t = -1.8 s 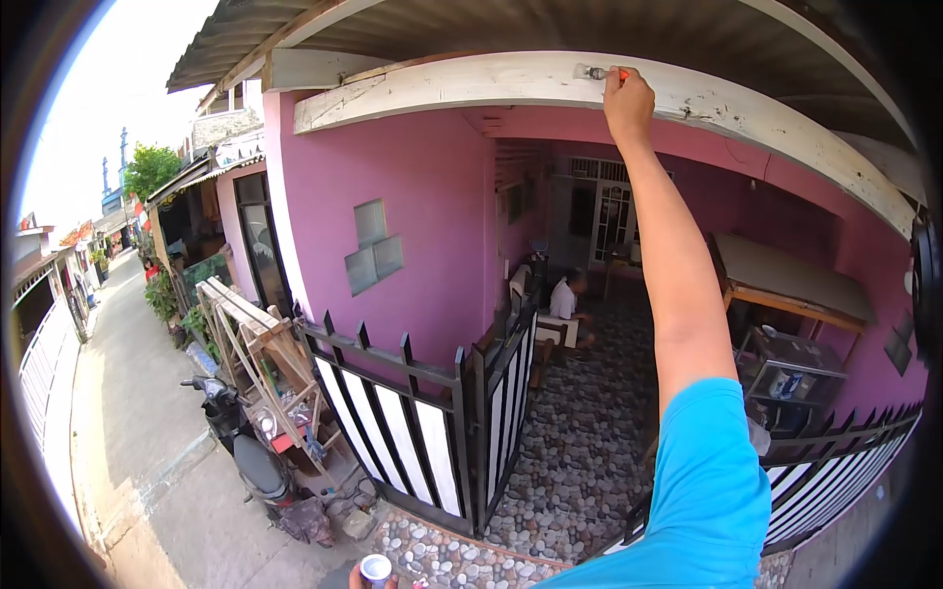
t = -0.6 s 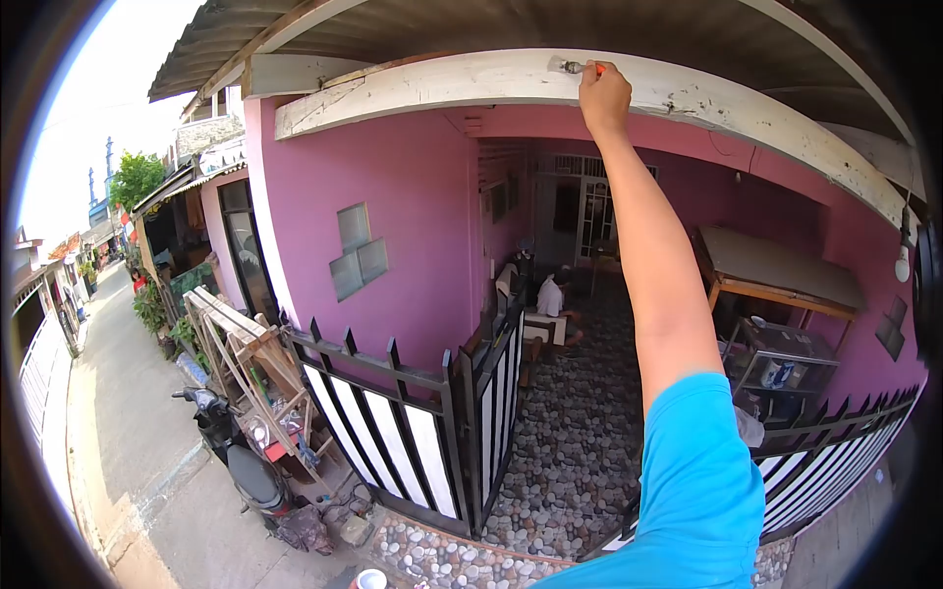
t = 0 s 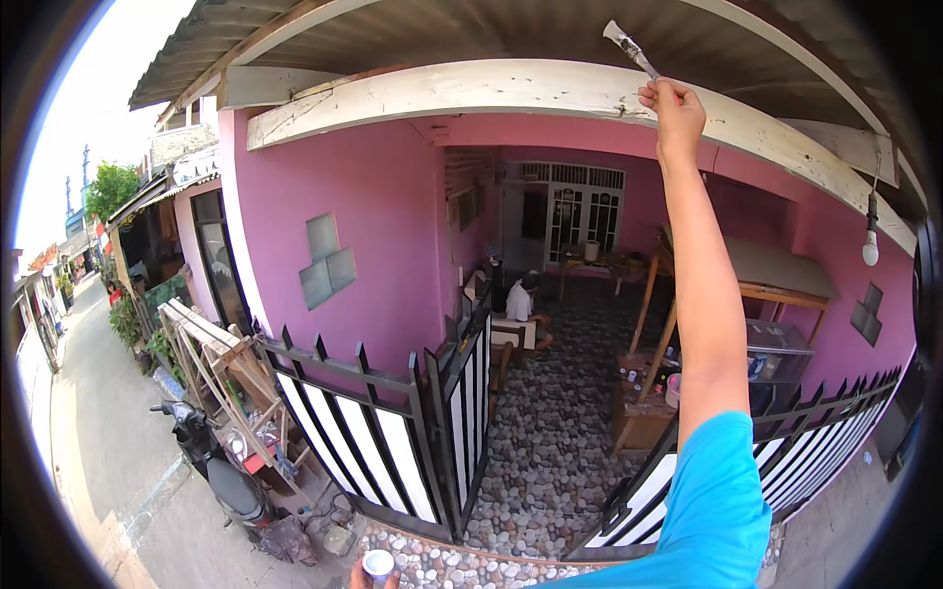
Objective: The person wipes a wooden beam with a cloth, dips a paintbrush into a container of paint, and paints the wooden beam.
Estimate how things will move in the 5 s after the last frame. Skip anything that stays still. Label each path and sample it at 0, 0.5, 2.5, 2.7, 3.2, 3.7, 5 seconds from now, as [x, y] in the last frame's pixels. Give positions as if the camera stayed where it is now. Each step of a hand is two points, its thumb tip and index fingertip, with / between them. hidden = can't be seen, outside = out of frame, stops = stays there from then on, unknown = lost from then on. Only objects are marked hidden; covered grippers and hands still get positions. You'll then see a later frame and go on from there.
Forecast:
small paintbrush with orange handle tip: [638, 56] [483, 10] outside [639, 10] [648, 13] outside outside
small white-rimmed paint container: [377, 565] [358, 588] [364, 572] [369, 569] [363, 578] outside [353, 586]
left hand: [395, 579]/[370, 558] outside/[350, 581] outside/[357, 575] [389, 588]/[363, 571] outside/[358, 576] outside outside/[347, 585]
right hand: [663, 80]/[659, 79] [508, 26]/[511, 16] [569, 13]/[570, 1] [643, 25]/[644, 14] [636, 26]/[646, 24] [457, 18]/[470, 6] [562, 10]/outside

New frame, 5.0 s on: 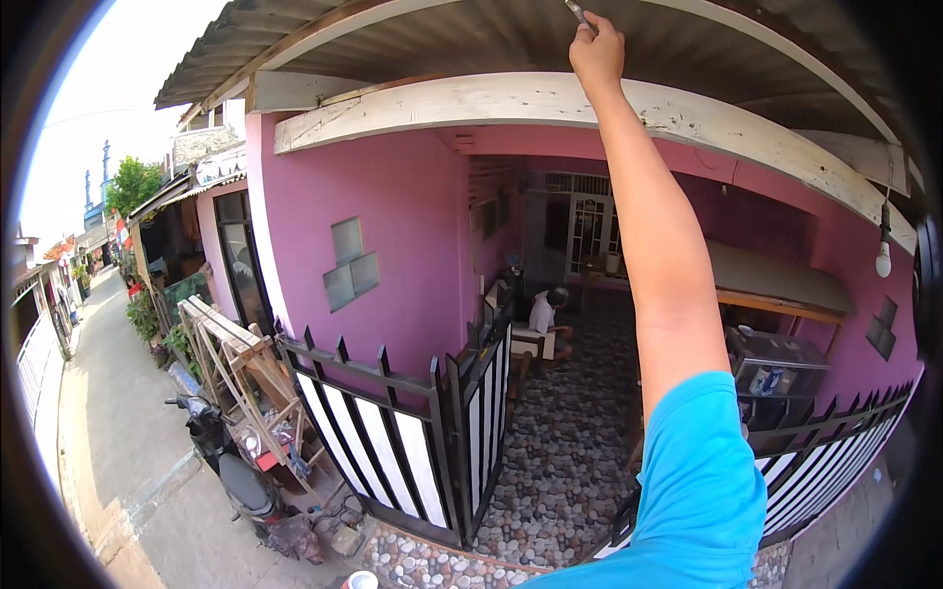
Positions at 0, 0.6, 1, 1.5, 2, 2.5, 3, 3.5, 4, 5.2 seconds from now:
small paintbrush with orange handle tip: [576, 10] [621, 19] [509, 22] [665, 23] [687, 31] [495, 31] [503, 12] [596, 32] [460, 24] [521, 7]
small white-rimmed paint container: [362, 582] [363, 575] [356, 578] [378, 562] [377, 563] [363, 577] [354, 582] [358, 575] [340, 588] [351, 586]
left hand: outside/[356, 580] [383, 588]/[357, 572] outside/[349, 579] [397, 582]/[370, 562] [395, 583]/[371, 562] outside/[355, 575] outside/[348, 584] outside/[348, 574] outside outside/[344, 585]
right hand: [584, 26]/[588, 14] [609, 31]/[623, 28] [515, 36]/[520, 28] [670, 44]/[672, 35] [676, 42]/[685, 40] [512, 44]/[511, 35] [513, 25]/[515, 13] [575, 42]/[587, 38] [461, 36]/[471, 28] [506, 26]/[520, 20]

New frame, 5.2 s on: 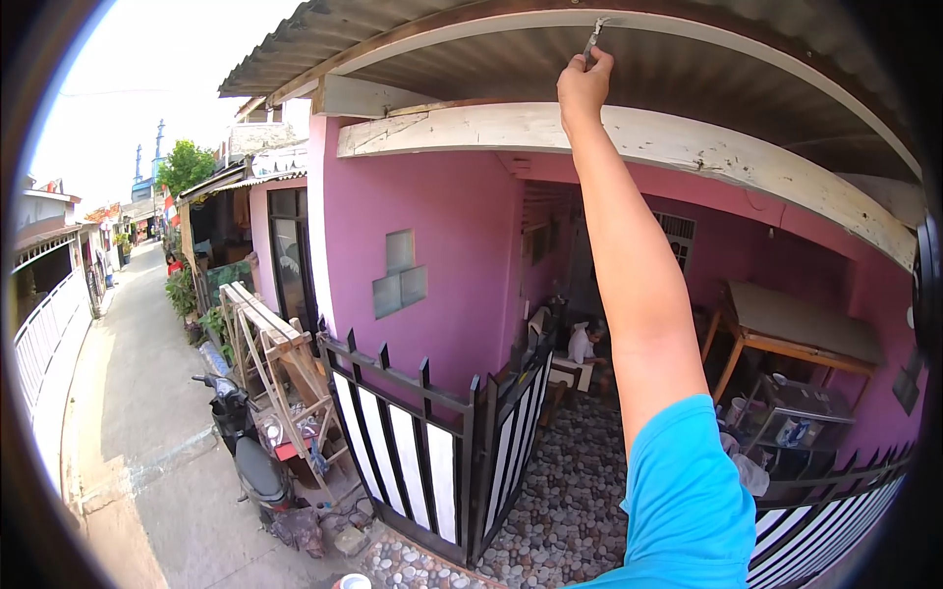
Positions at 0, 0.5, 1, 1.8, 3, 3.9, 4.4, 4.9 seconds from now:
small paintbrush with orange handle tip: [592, 41] [526, 52] [588, 34] [780, 88] [832, 110] [728, 90] [820, 108] [780, 75]
small white-rimmed paint container: [355, 583] [359, 582] [364, 582] [396, 565] [430, 556] [431, 562] [430, 561] [420, 562]
left hand: outside/[348, 581] outside/[351, 581] outside/[359, 579] [406, 586]/[386, 562] [433, 578]/[418, 554] [441, 586]/[418, 559] [439, 585]/[416, 557] [431, 586]/[412, 563]
right hand: [578, 59]/[591, 54] [536, 70]/[536, 60] [598, 53]/[601, 42] [784, 111]/[786, 101] [846, 138]/[849, 132] [750, 104]/[748, 92] [822, 123]/[822, 115] [763, 88]/[775, 83]

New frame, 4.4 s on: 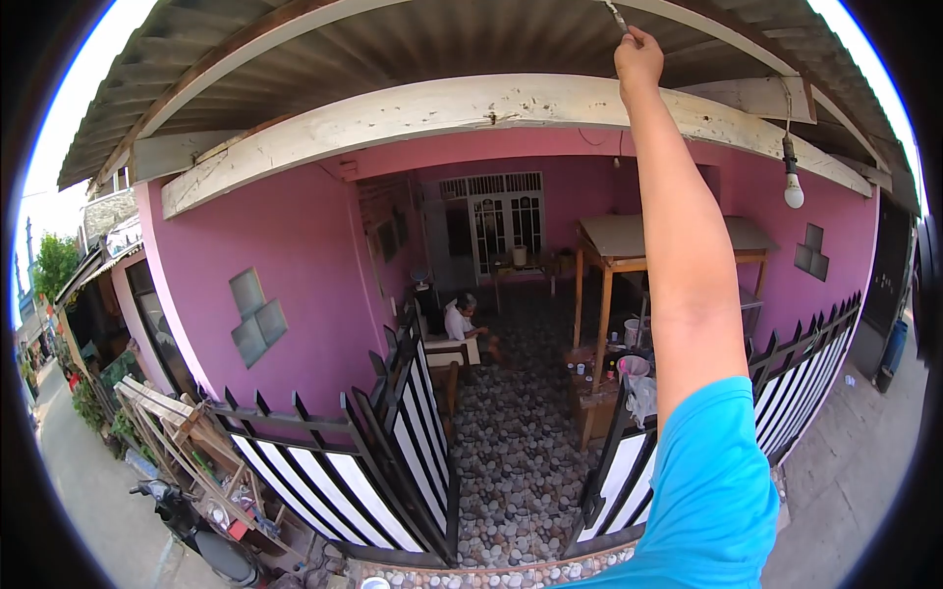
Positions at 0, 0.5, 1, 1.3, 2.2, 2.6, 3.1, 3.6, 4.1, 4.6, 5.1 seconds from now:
small paintbrush with orange handle tip: [620, 22] outside [551, 15] [645, 39] [345, 514] [345, 550] [332, 566] [364, 552] [388, 545] [423, 532] [433, 509]
small white-rimmed paint container: [374, 585] [365, 588] [371, 588] outside outside [342, 583] [347, 585] [356, 579] [375, 566] [386, 555] [391, 551]
left hand: outside/[361, 586] outside outside outside/[358, 575] outside/[322, 582] outside/[326, 572] outside/[331, 573] [377, 588]/[343, 568] [395, 576]/[362, 553] [404, 567]/[371, 543] [410, 560]/[380, 538]
right hand: [624, 36]/[625, 28] [537, 18]/[555, 9] [577, 31]/[579, 23] [621, 51]/[633, 47] [370, 494]/[362, 498] [346, 533]/[349, 536] [328, 560]/[333, 557] [362, 538]/[367, 542] [395, 533]/[392, 535] [444, 513]/[438, 517] [471, 504]/[460, 507]

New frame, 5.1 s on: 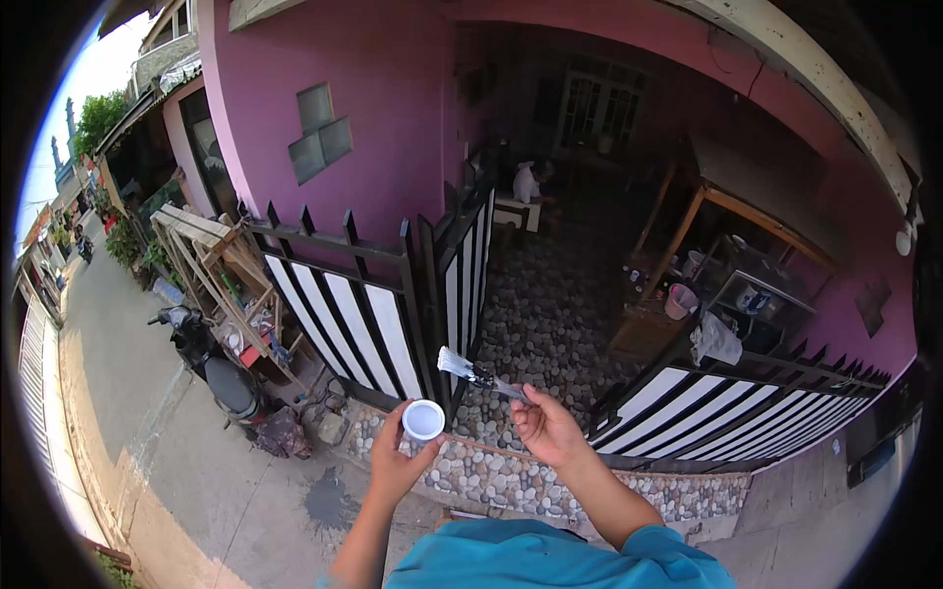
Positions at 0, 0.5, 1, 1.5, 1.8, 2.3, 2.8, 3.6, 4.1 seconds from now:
small paintbrush with orange handle tip: [488, 381] [713, 89] hidden hidden hidden hidden hidden hidden hidden
small white-rimmed paint container: [423, 423] [402, 432] [393, 428] [397, 425] [397, 431] [389, 433] [397, 428] stops
left hand: [442, 439]/[414, 404] [426, 450]/[397, 415] [409, 445]/[382, 412] [410, 443]/[389, 413] [409, 449]/[389, 418] [403, 454]/[381, 422] [409, 452]/[390, 420] stops
right hand: [533, 387]/[519, 387] [728, 122]/[721, 120] unknown

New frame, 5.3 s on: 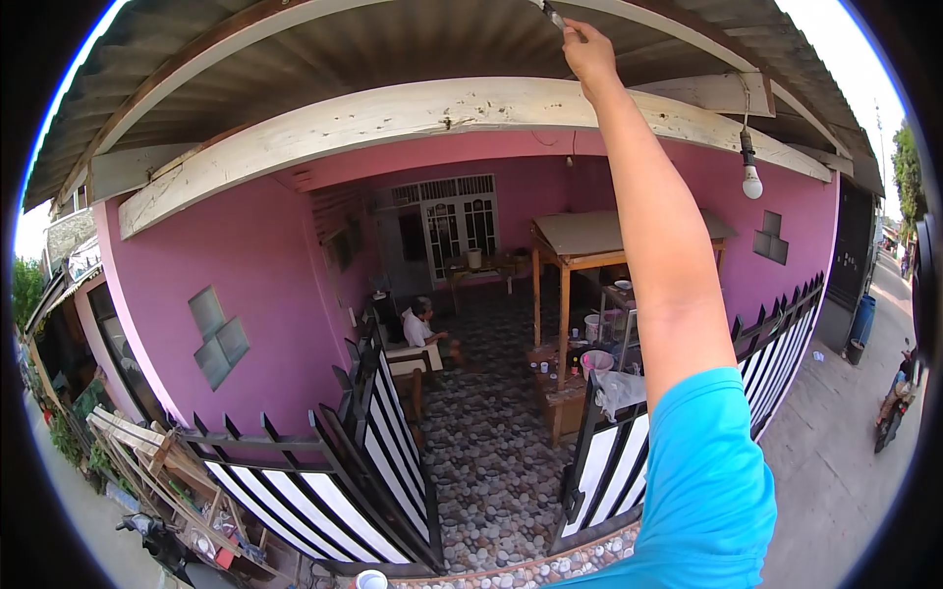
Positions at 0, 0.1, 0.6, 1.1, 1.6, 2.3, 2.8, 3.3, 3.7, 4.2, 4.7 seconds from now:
small paintbrush with orange handle tip: [553, 15] [600, 26] [632, 28] [655, 44] [574, 26] [430, 183] [323, 351] outside outside outside outside
small white-rimmed paint container: [371, 580] [374, 579] [380, 578] [386, 576] [386, 576] [381, 584] outside outside outside outside hidden
left hand: outside/[360, 580] outside/[363, 576] outside/[371, 576] outside/[378, 575] outside/[375, 574] outside/[368, 577] outside outside outside unknown
right hand: [566, 29]/[566, 21] [607, 40]/[606, 33] [632, 40]/[633, 35] [646, 51]/[648, 46] [588, 38]/[583, 30] [613, 30]/[607, 29] [361, 361]/[351, 355] outside outside outside outside

